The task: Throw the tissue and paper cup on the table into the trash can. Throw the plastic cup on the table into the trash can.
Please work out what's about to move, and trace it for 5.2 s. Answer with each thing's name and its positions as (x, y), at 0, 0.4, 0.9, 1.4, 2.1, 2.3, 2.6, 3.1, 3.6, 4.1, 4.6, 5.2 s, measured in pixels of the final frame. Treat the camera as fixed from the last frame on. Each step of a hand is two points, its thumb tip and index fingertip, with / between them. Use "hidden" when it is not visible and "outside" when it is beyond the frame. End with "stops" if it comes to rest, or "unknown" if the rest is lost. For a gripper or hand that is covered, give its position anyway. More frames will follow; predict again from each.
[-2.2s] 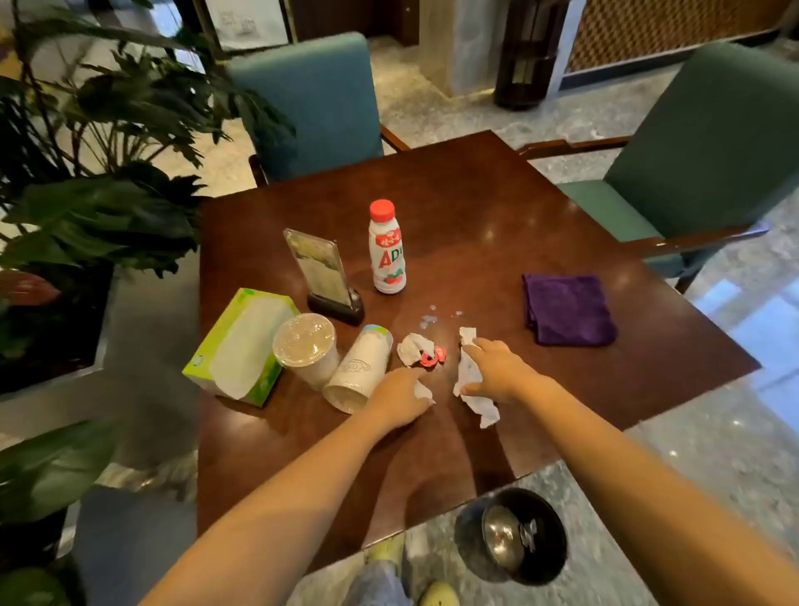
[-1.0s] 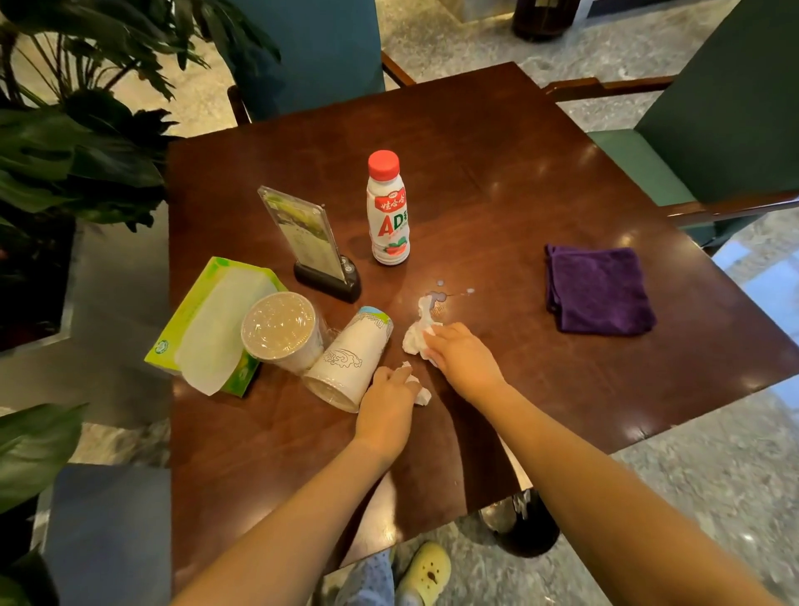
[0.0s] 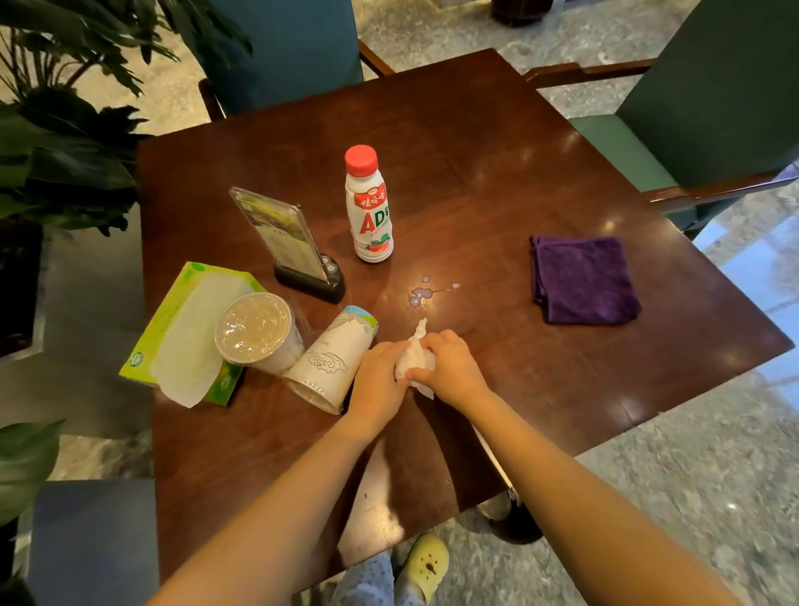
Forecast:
crumpled white tissues: (415, 359) (420, 360) (450, 363) (622, 421) (577, 525) (543, 524) (517, 510) (507, 502) stops
white paper cup: (332, 361) (332, 361) (349, 347) (540, 420) (515, 495) (491, 495) (490, 491) stops
left hand: (412, 372)/(408, 343) (404, 365)/(411, 333) (373, 371)/(340, 313) (576, 444)/(552, 386) (544, 518)/(533, 465) (521, 514)/(512, 472) (518, 508)/(511, 466) (533, 509)/(526, 484) (665, 498)/(629, 473) (499, 385)/(481, 377) (247, 387)/(239, 374) (250, 379)/(203, 326)
right hand: (407, 371)/(419, 344) (426, 367)/(426, 344) (464, 372)/(463, 352) (639, 446)/(645, 427) (593, 540)/(600, 542) (562, 538)/(567, 534) (537, 523)/(541, 516) (545, 529)/(557, 518) (686, 534)/(688, 515) (570, 403)/(562, 384) (308, 337)/(317, 287) (254, 371)/(261, 295)

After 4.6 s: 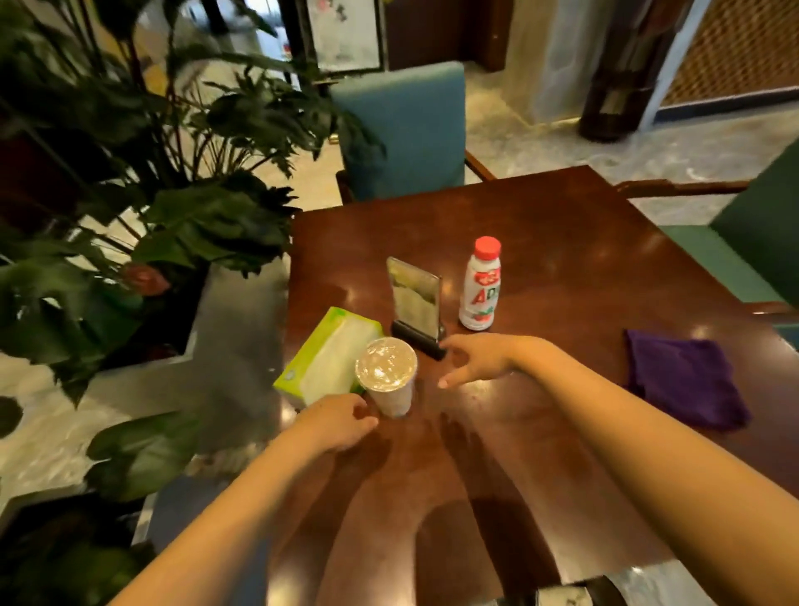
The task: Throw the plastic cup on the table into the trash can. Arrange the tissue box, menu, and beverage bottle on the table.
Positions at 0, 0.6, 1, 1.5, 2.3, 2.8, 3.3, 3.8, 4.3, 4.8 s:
lidded plastic cup: (388, 376) (393, 380) (461, 379) (679, 494) outside outside outside outside outside hidden
left hand: (377, 414)/(366, 403) (372, 410)/(343, 358) (473, 414)/(451, 356) (703, 555)/(689, 478) (738, 557)/(735, 505) (728, 555)/(728, 505) (731, 559)/(731, 505) (690, 506)/(686, 492) (496, 386)/(495, 368) (365, 345)/(348, 316)
right hand: (436, 381)/(440, 343) (385, 402)/(394, 341) (457, 394)/(471, 339) (700, 528)/(725, 440) outside/(751, 605) outside outside (730, 593)/(731, 581) (561, 399)/(557, 371) (419, 296)/(430, 270)

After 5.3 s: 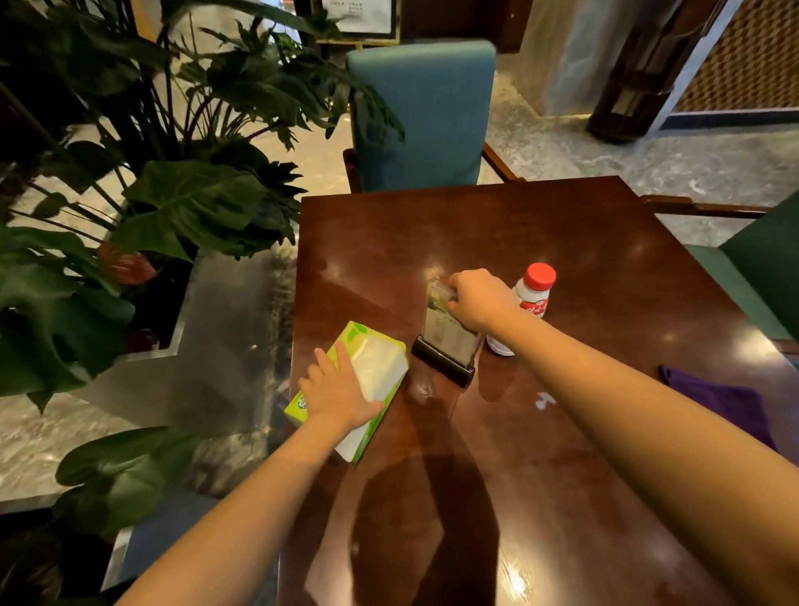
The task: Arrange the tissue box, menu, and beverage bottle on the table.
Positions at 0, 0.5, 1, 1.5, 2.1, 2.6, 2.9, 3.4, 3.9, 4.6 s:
green tissue box: (353, 389) (355, 389) (351, 390) (344, 361) (324, 285) (343, 267) (342, 266) (340, 262) (333, 262) (333, 262)
acrylic menu stand: (449, 329) (450, 325) (443, 324) (445, 311) (416, 239) (419, 228) stops
white drink bottle with red cap: (526, 306) (526, 306) (526, 306) (526, 306) (526, 306) (526, 306) (526, 306) (526, 306) (523, 308) (516, 246)
left hand: (384, 400)/(336, 341) (377, 395)/(346, 345) (384, 405)/(336, 337) (366, 375)/(339, 310) (334, 295)/(339, 233) (344, 276)/(360, 222) (345, 280)/(355, 220) (381, 277)/(366, 229) (519, 333)/(506, 279) (524, 271)/(509, 244)
right hand: (454, 296)/(457, 300) (458, 292)/(455, 293) (450, 284)/(444, 286) (454, 269)/(448, 267) (421, 200)/(415, 201) (421, 192)/(415, 191) (418, 199)/(412, 196) (432, 198)/(423, 168) (529, 296)/(528, 272) (520, 224)/(511, 203)

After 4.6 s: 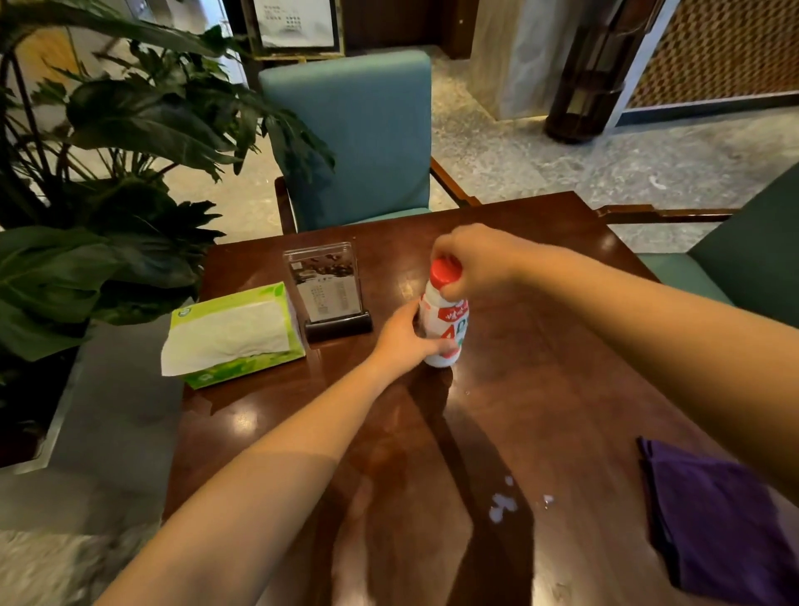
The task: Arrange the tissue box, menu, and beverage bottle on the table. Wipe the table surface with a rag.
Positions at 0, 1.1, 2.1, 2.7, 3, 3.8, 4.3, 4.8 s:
white drink bottle with red cap: (444, 314) (401, 279) stops
purple rag: (722, 525) (722, 525) (700, 518) (682, 507) (616, 496) (432, 443) (291, 476) (224, 605)
left hand: (458, 344)/(439, 307) (426, 321)/(406, 306) (694, 496)/(657, 429) (627, 440)/(617, 423) (378, 464)/(362, 427) (321, 521)/(301, 467) outside outside
right hand: (440, 295)/(429, 263) (440, 301)/(446, 257) (725, 526)/(741, 484) (670, 521)/(666, 458) (593, 506)/(598, 448) (393, 457)/(404, 403) (248, 505)/(252, 446) outside/(168, 594)

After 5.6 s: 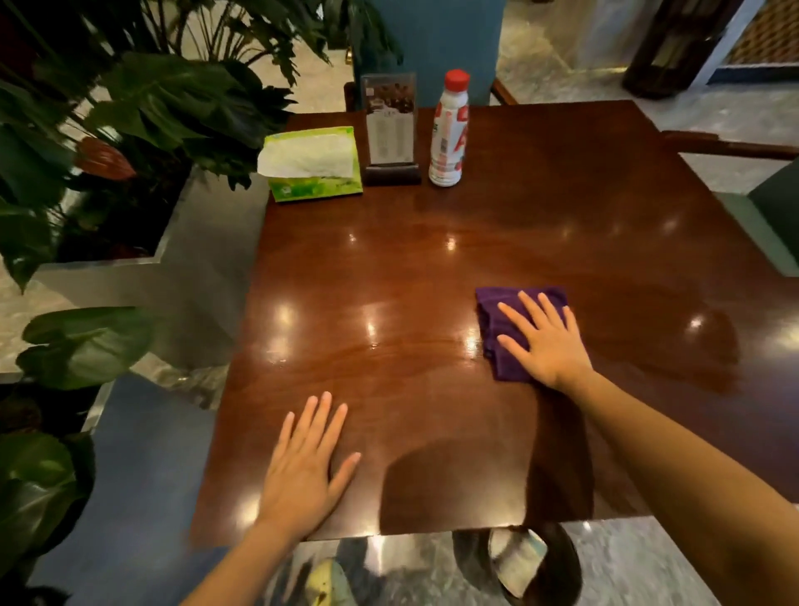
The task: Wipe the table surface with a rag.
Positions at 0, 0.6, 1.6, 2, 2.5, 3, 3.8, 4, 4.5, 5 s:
purple rag: (523, 332) (554, 415) (289, 432) (405, 478) (559, 453) (414, 472) (222, 507) (225, 507) (231, 515) (289, 481)
left hand: (356, 449)/(340, 406) (356, 448)/(335, 404) (264, 523)/(223, 480) (271, 527)/(224, 480) (324, 511)/(290, 464) (256, 531)/(227, 476) (187, 488)/(160, 460) (213, 516)/(177, 451) (201, 553)/(214, 492) (258, 522)/(251, 491)
right hand: (504, 338)/(504, 304) (515, 408)/(539, 371) (262, 463)/(251, 415) (392, 519)/(361, 473) (535, 458)/(533, 410) (367, 474)/(404, 436) (234, 544)/(236, 468) (249, 574)/(256, 491) (267, 558)/(262, 523) (325, 455)/(330, 417)

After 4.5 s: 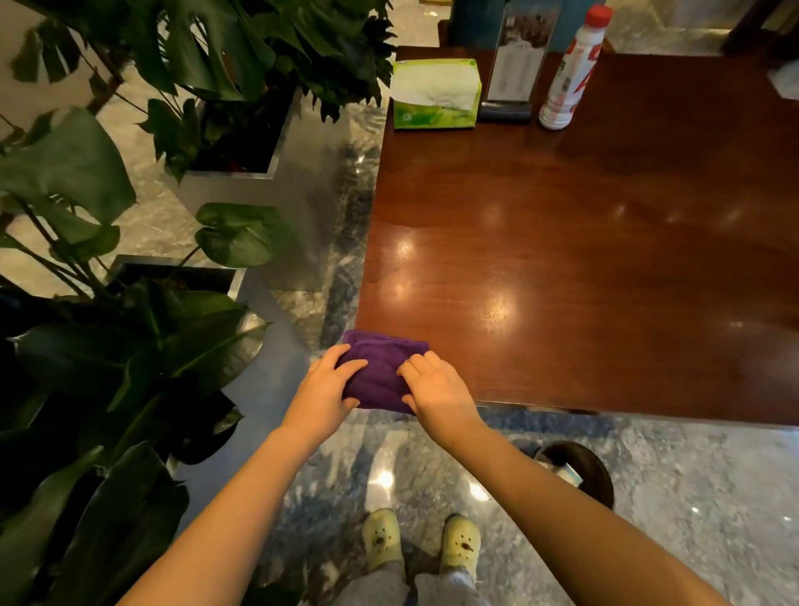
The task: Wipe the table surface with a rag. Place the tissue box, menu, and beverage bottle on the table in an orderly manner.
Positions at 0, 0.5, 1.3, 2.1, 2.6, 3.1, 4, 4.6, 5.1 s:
purple rag: (380, 371) (462, 332) (657, 327) outside outside outside hidden hidden hidden
left hand: (357, 394)/(365, 353) (443, 354)/(435, 334) (644, 322)/(631, 299) outside outside outside (485, 116)/(476, 101) (445, 66)/(440, 49) (445, 113)/(447, 58)
right hand: (408, 406)/(404, 381) (491, 317)/(492, 292) (705, 327)/(680, 320) outside outside outside (553, 108)/(553, 87) outside (520, 24)/(511, 22)

